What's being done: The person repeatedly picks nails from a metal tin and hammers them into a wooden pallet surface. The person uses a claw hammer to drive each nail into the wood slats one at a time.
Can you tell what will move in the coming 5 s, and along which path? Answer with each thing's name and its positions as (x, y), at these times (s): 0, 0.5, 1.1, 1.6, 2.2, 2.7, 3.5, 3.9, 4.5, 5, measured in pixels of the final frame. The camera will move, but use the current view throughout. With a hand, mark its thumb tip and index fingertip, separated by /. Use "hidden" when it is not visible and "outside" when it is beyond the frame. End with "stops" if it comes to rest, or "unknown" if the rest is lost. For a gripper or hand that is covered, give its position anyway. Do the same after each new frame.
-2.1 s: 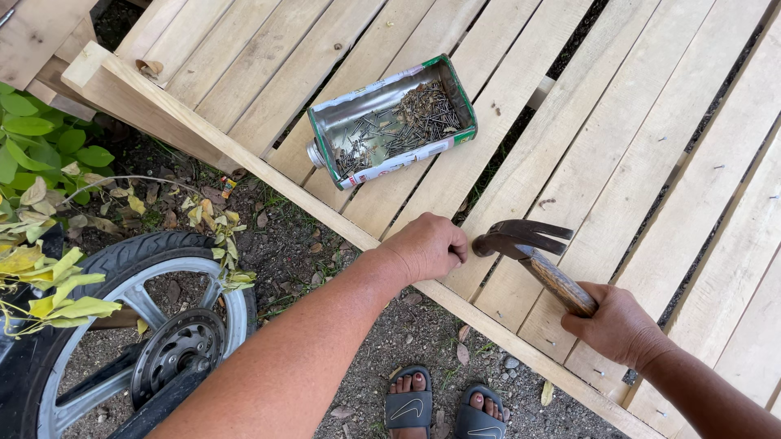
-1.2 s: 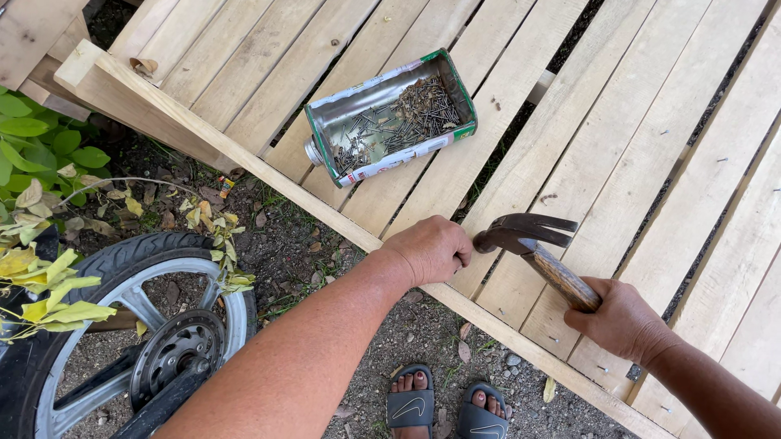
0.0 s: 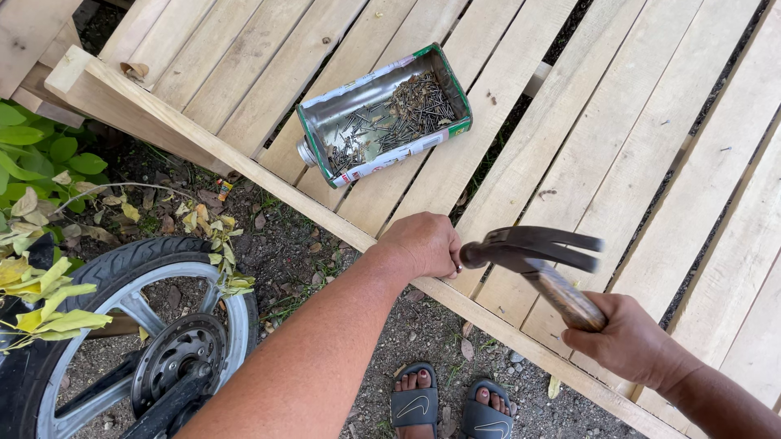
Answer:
claw hammer with wooden handle: (545, 276) (529, 278) (569, 270) (526, 271) (542, 265) (531, 278) (515, 271) (549, 255) (532, 207) (542, 222)
left hand: (453, 281)/(455, 271) (448, 277)/(453, 266) (434, 241)/(436, 241) (433, 242)/(444, 242) (438, 248)/(441, 245) (433, 244)/(442, 246) (437, 250)/(444, 248) (436, 238)/(434, 240) (427, 191)/(435, 188) (389, 147)/(393, 123)
right hand: (558, 336)/(556, 319) (560, 336)/(564, 332) (567, 336)/(580, 334) (559, 338)/(565, 331) (555, 329)/(564, 327) (560, 337)/(559, 326) (558, 323)/(557, 307) (568, 320)/(578, 318) (534, 270)/(540, 272) (541, 280)/(548, 276)

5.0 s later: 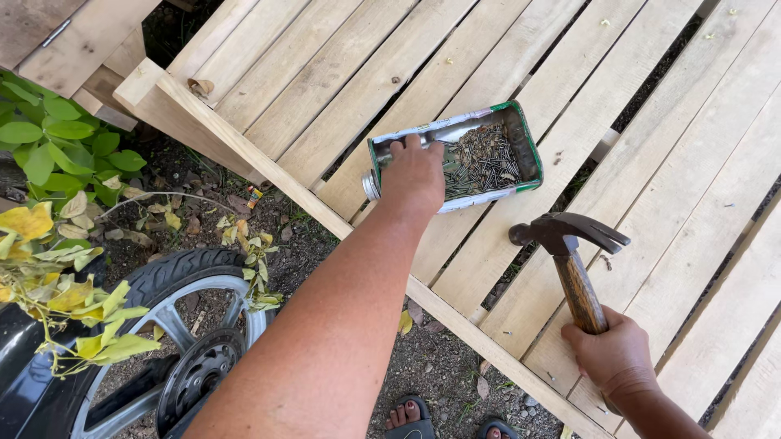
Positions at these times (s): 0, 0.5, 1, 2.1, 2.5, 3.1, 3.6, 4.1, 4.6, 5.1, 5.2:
claw hammer with wooden handle: (571, 271) (579, 278) (579, 276) (549, 260) (547, 259) (560, 263) (544, 282) (541, 308) (541, 314) stops
small metal nail: hidden hidden hidden (415, 169) (423, 181) (479, 224) (457, 276) (455, 283) (456, 287) (454, 271) (454, 276)
left hand: (429, 180)/(435, 155) (444, 183)/(452, 185) (447, 175)/(446, 175) (419, 176)/(414, 170) (424, 182)/(424, 178) (481, 226)/(485, 223) (453, 281)/(460, 284) (453, 283)/(461, 289) (447, 295)/(459, 293) (449, 278)/(457, 278) (447, 283)/(456, 283)
right hand: (566, 330)/(571, 325) (572, 338)/(580, 328) (570, 335)/(579, 328) (547, 321)/(552, 320) (544, 317)/(549, 314) (553, 319)/(560, 313) (560, 345)/(567, 331) (560, 367)/(565, 359) (557, 371)/(565, 356) (555, 373)/(561, 352) (556, 373)/(559, 350)

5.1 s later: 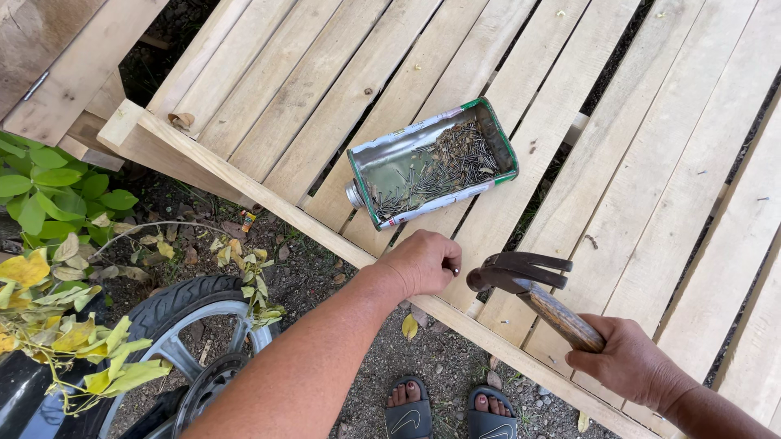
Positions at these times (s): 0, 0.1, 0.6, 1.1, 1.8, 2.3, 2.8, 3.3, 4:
claw hammer with wooden handle: (543, 301) (540, 304) (542, 300) (555, 322) (559, 325) (547, 319) (562, 302) (558, 293) (538, 299)
small metal nail: (451, 268) (452, 273) (459, 281) (459, 284) (460, 291) (459, 291) (457, 283) (458, 292) hidden
left hand: (447, 276)/(455, 275) (446, 281)/(455, 279) (447, 286)/(460, 287) (451, 296)/(462, 292) (450, 304)/(463, 298) (447, 299)/(461, 293) (445, 288)/(456, 284) (438, 265)/(450, 270) (441, 268)/(452, 269)
right hand: (563, 357)/(566, 336) (564, 357)/(565, 334) (570, 350)/(578, 343) (578, 370)/(577, 351) (585, 376)/(596, 374) (582, 367)/(582, 351) (580, 362)/(600, 363) (571, 354)/(585, 350) (575, 355)/(580, 353)

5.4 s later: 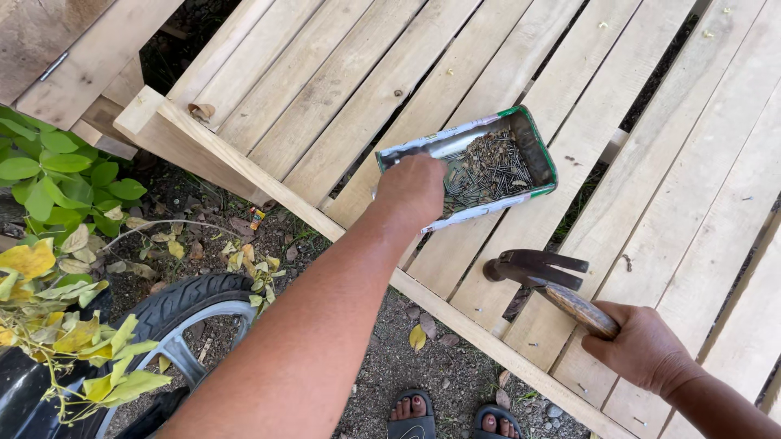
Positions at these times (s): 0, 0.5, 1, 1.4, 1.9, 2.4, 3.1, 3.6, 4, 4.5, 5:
claw hammer with wooden handle: (555, 293) (557, 295) (555, 298) (556, 307) (555, 309) (547, 300) (556, 292) (566, 292) (538, 289) stops
cut-open metal tin of nails: (467, 168) (467, 168) (467, 168) (472, 166) (510, 120) stops
small metal nail: hidden hidden hidden hidden hidden (495, 137) (502, 189) (457, 239) (453, 253) (446, 265) (452, 280)
left hand: (427, 187)/(442, 183) (455, 194)/(476, 189) (450, 194)/(461, 196) (448, 204)/(453, 194) (492, 145)/(500, 144) (494, 136)/(497, 134) (504, 193)/(510, 190) (460, 258)/(465, 246) (453, 259)/(458, 253) (448, 277)/(451, 276) (452, 281)/(456, 286)
right hand: (584, 337)/(586, 327) (582, 340)/(588, 334) (581, 343)/(586, 336) (585, 351)/(585, 345) (583, 355)/(588, 352) (578, 350)/(577, 345) (581, 339)/(582, 332) (582, 354)/(591, 346) (557, 345)/(567, 334) (556, 350)/(564, 341) (554, 348)/(566, 340)

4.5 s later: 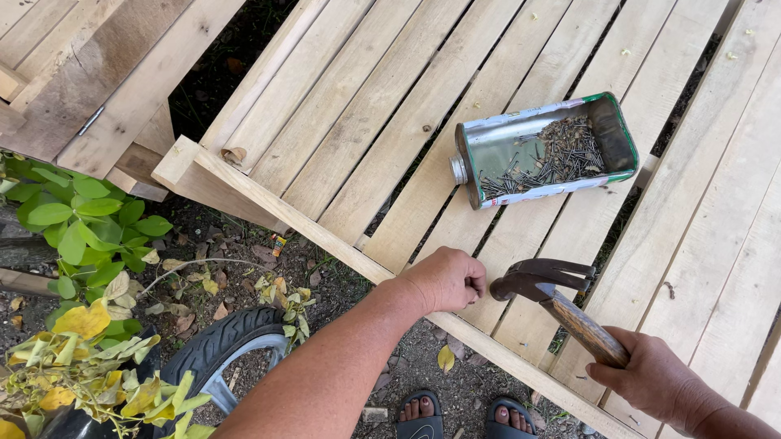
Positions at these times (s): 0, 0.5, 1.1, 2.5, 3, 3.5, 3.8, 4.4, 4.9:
claw hammer with wooden handle: (565, 310) (569, 309) (565, 306) (562, 311) (568, 332) (567, 339) (581, 332) (562, 330) (567, 326)
small metal nail: (472, 287) (481, 302) (479, 278) (473, 308) (475, 309) (476, 310) (477, 311) hidden hidden
left hand: (475, 298)/(479, 297) (480, 303)/(485, 307) (476, 288)/(480, 287) (468, 318)/(478, 313) (470, 322)/(478, 313) (470, 321)/(477, 312) (471, 320)/(478, 311) (470, 323)/(476, 311) (466, 321)/(472, 312)
right hand: (588, 367)/(594, 357) (586, 365)/(597, 356) (583, 360)/(593, 352) (584, 364)/(590, 348) (593, 378)/(599, 363) (588, 387)/(599, 378) (592, 380)/(608, 382) (589, 381)/(587, 359) (586, 383)/(593, 376)

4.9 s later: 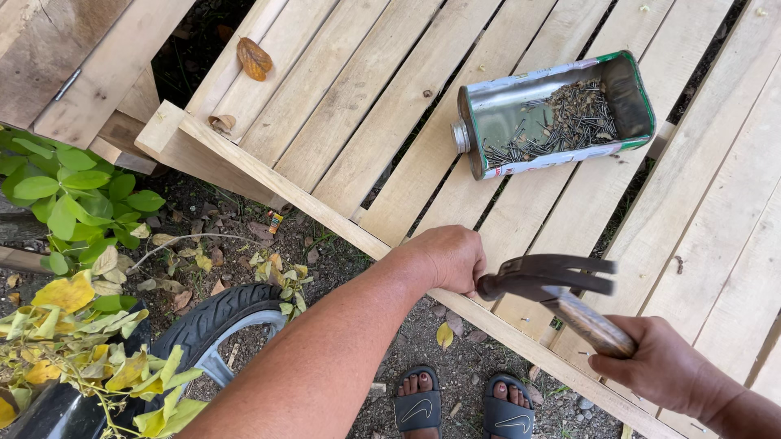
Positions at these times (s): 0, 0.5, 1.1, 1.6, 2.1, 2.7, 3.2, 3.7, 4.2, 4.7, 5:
claw hammer with wooden handle: (567, 304) (581, 309) (566, 312) (554, 306) (544, 305) (563, 302) (570, 312) (546, 265) (537, 269) (534, 276) (534, 277)
left hand: (466, 298)/(472, 289) (469, 293)/(477, 290) (463, 251)/(473, 254) (466, 251)/(473, 251) (468, 250)/(473, 249) (468, 249)/(474, 247) (467, 249)/(474, 249) (464, 202)/(472, 195) (504, 132)/(502, 133) (509, 150)/(513, 149) (514, 163)/(517, 161)
right hand: (585, 360)/(593, 353) (598, 360)/(600, 345) (591, 359)/(604, 359) (599, 360)/(593, 333) (578, 343)/(578, 329) (583, 346)/(584, 332) (578, 344)/(581, 334) (576, 313)/(576, 303) (570, 322)/(571, 307) (560, 326)/(563, 312) (567, 330)/(568, 315)

